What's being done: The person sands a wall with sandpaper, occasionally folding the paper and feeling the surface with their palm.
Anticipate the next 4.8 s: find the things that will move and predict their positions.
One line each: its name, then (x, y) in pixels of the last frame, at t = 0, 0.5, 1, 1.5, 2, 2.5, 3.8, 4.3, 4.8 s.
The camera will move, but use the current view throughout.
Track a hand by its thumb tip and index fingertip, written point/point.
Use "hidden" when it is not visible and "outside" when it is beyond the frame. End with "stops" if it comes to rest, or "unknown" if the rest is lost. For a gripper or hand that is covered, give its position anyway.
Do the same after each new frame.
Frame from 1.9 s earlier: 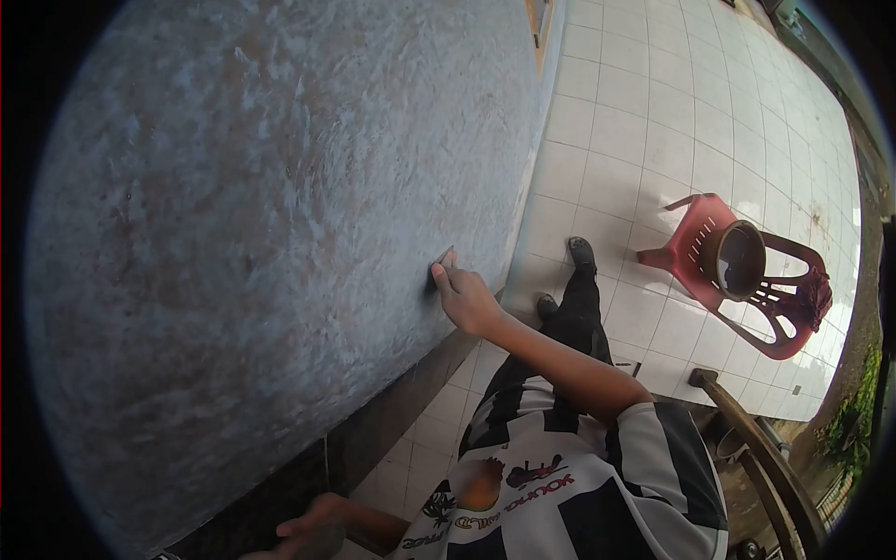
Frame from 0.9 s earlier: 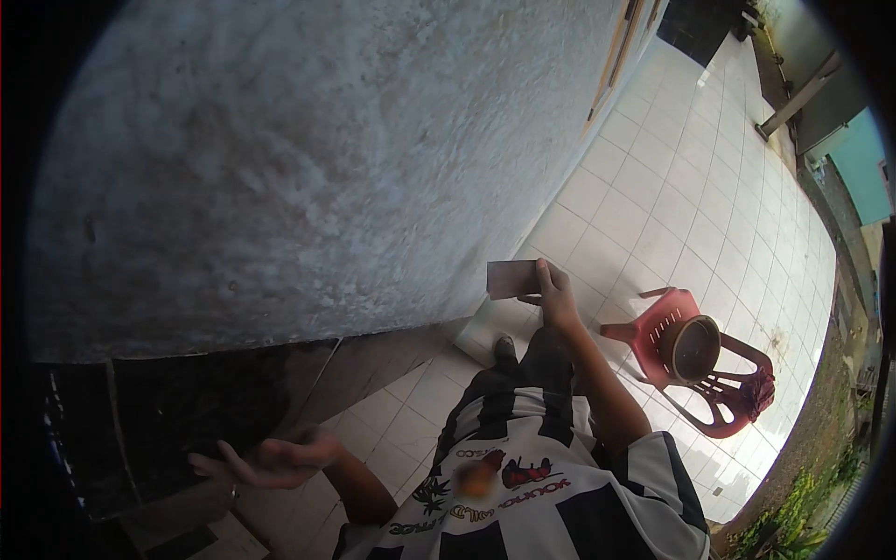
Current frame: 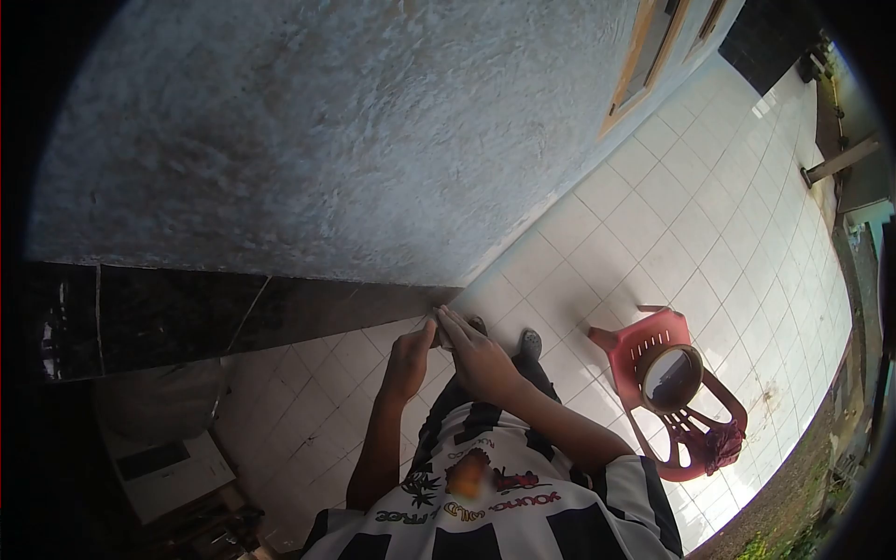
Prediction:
folded brown sandpaper: (438, 325) (483, 237) (419, 237) (406, 238) (415, 236) (427, 236) (395, 244) (401, 243) (408, 248)
left hand: (435, 326)/(443, 334) (180, 374)/(153, 363) (168, 334)/(132, 348) (173, 338)/(135, 353) (172, 331)/(134, 352) (176, 330)/(140, 349) (174, 323)/(134, 349) stops
right hand: (446, 351)/(446, 309) (486, 235)/(484, 235) (420, 247)/(437, 224) (410, 251)/(424, 226) (417, 247)/(424, 233) (423, 247)/(434, 231) (382, 269)/(417, 242) (391, 265)/(420, 240) (398, 264)/(428, 242)

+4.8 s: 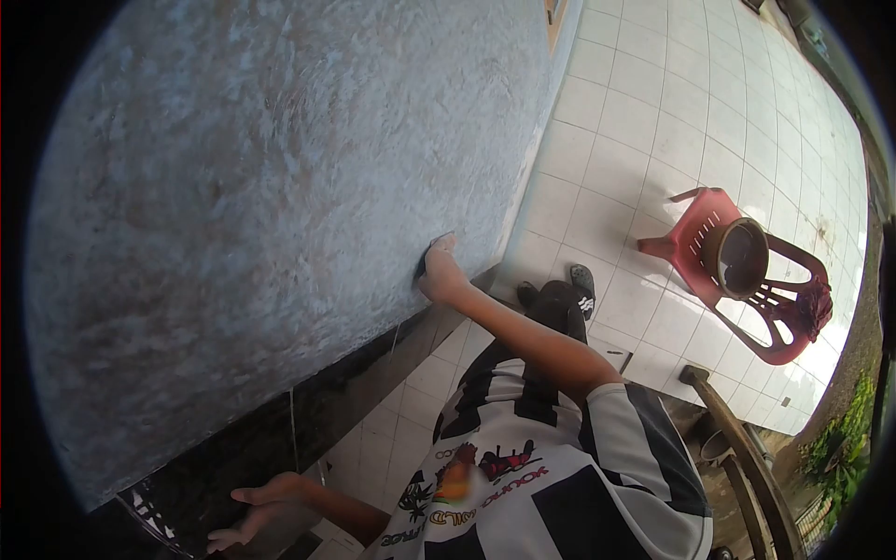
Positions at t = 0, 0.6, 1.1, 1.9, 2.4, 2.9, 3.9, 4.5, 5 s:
folded brown sandpaper: (427, 258) (574, 293) (620, 362) (456, 398) (257, 118) (268, 196) (277, 157) (307, 127) (326, 85)
left hand: (228, 494)/(210, 534) (461, 409)/(422, 396) (618, 363)/(611, 356) (449, 408)/(438, 403) (294, 487)/(268, 513) (301, 438)/(258, 502) (324, 438)/(283, 449) (322, 433)/(281, 447) (298, 447)/(251, 514)
right hand: (426, 280)/(444, 241) (594, 292)/(572, 286) (643, 347)/(627, 344) (477, 393)/(452, 376) (325, 157)/(237, 78) (325, 216)/(234, 180) (309, 199)/(263, 123) (337, 168)/(302, 85) (349, 126)/(324, 56)

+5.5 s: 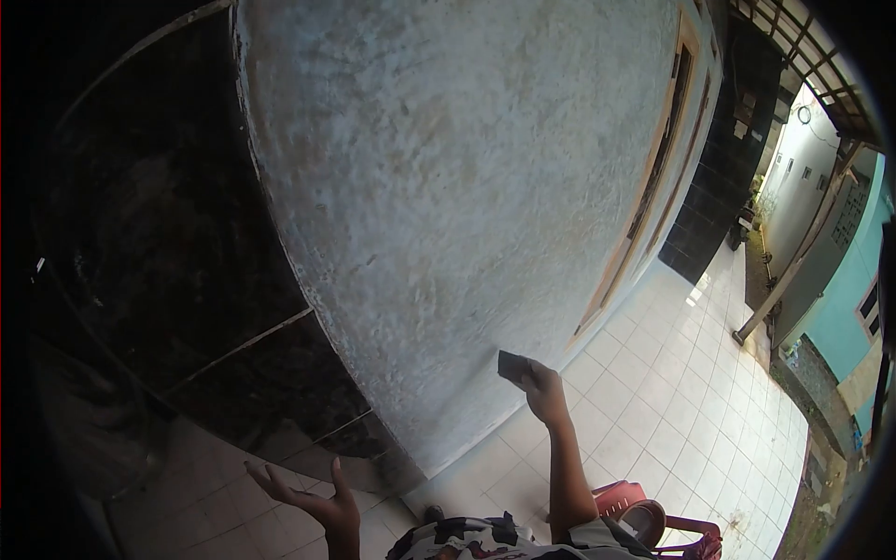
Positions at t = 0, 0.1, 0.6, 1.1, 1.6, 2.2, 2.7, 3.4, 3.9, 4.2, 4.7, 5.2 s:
folded brown sandpaper: (515, 367) (499, 414) (547, 488) (575, 493) (572, 483) (567, 481) (563, 486) (559, 487) (532, 498) (512, 491) (454, 471) (457, 453)
left hand: (333, 459)/(268, 463) (380, 480)/(338, 466) (535, 502)/(530, 500) (567, 505)/(560, 496) (566, 497)/(546, 487) (554, 490)/(544, 484) (550, 495)/(537, 486) (561, 480)/(554, 476) (527, 490)/(525, 491) (496, 485)/(498, 489) (439, 469)/(442, 470) (442, 455)/(447, 453)
right hand: (524, 377)/(518, 360) (519, 415)/(508, 400) (566, 484)/(562, 465) (595, 493)/(594, 484) (601, 482)/(601, 480) (587, 486)/(592, 487) (585, 486)/(589, 489) (587, 480)/(583, 476) (553, 487)/(552, 489) (527, 475)/(527, 470) (462, 467)/(463, 464) (468, 453)/(470, 450)

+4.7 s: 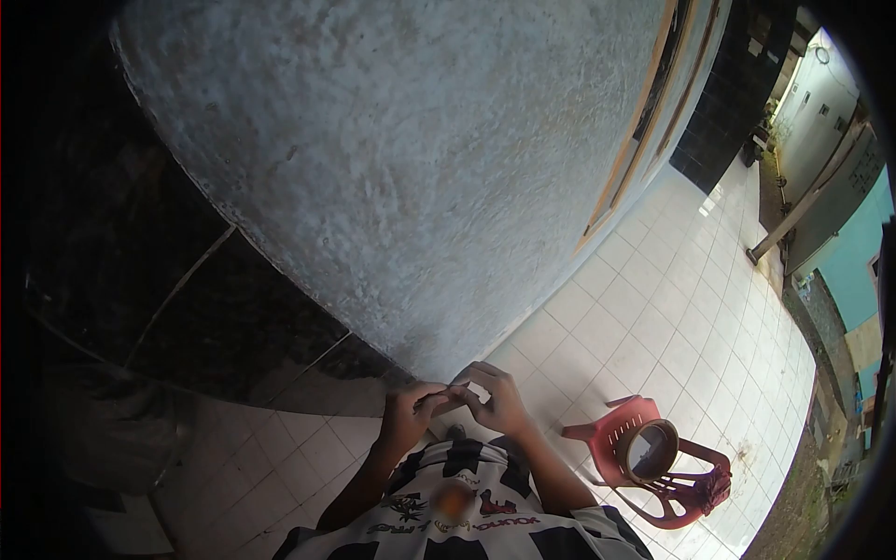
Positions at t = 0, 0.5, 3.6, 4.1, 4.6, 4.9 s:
folded brown sandpaper: (452, 395) (454, 373) hidden hidden hidden (348, 211)
left hand: (436, 394)/(439, 394) (439, 376)/(445, 374) unknown
right hand: (460, 390)/(460, 386) (466, 373)/(468, 369) unknown

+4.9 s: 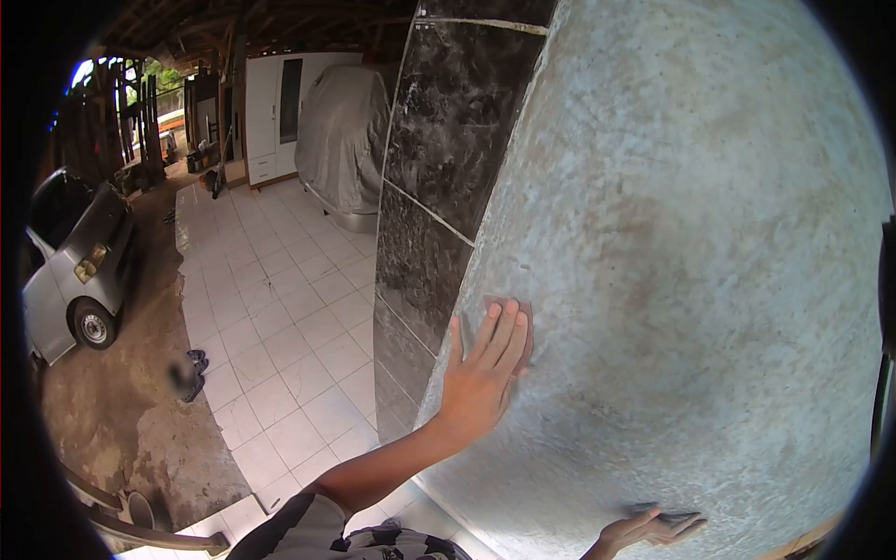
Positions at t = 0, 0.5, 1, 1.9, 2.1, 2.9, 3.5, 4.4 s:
folded brown sandpaper: (510, 326) (500, 286) (526, 355) (522, 365) (523, 320) (515, 331) (509, 339) (498, 352)
left hand: (515, 366)/(518, 314) (524, 335)/(508, 277) (525, 393)/(531, 345) (549, 400)/(525, 354) (545, 359)/(512, 309) unknown
right hand: (660, 508)/(702, 516) (644, 504)/(655, 510) (639, 503)/(664, 512) (611, 508)/(685, 507) (605, 517)/(652, 516) unknown

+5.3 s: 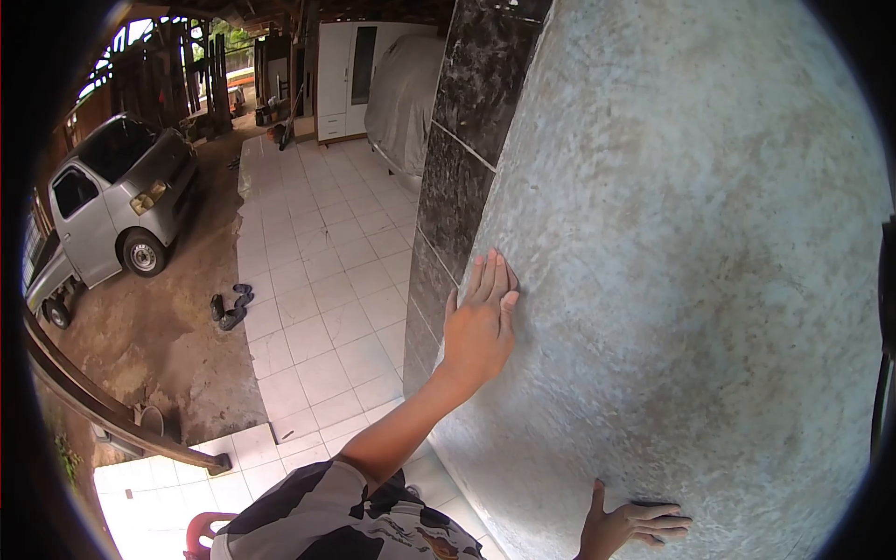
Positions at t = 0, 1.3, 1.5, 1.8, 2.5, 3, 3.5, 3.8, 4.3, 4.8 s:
folded brown sandpaper: (501, 274) (521, 280) (522, 308) (524, 306) (517, 296) (501, 278) (512, 275) (507, 280) (499, 287) (505, 288)
left hand: (514, 297)/(502, 261) (391, 259)/(402, 260) (402, 246)/(411, 247) (424, 241)/(422, 208) (421, 238)/(422, 216) (406, 237)/(418, 211) (401, 227)/(419, 206) (403, 231)/(419, 213) stops
right hand: (604, 481)/(679, 510) (505, 303)/(522, 277) (503, 337)/(525, 286) (501, 331)/(518, 278) (500, 303)/(523, 279) (481, 286)/(507, 269) (489, 284)/(517, 264) (486, 288)/(511, 267) (472, 295)/(502, 275) (479, 299)/(511, 274)

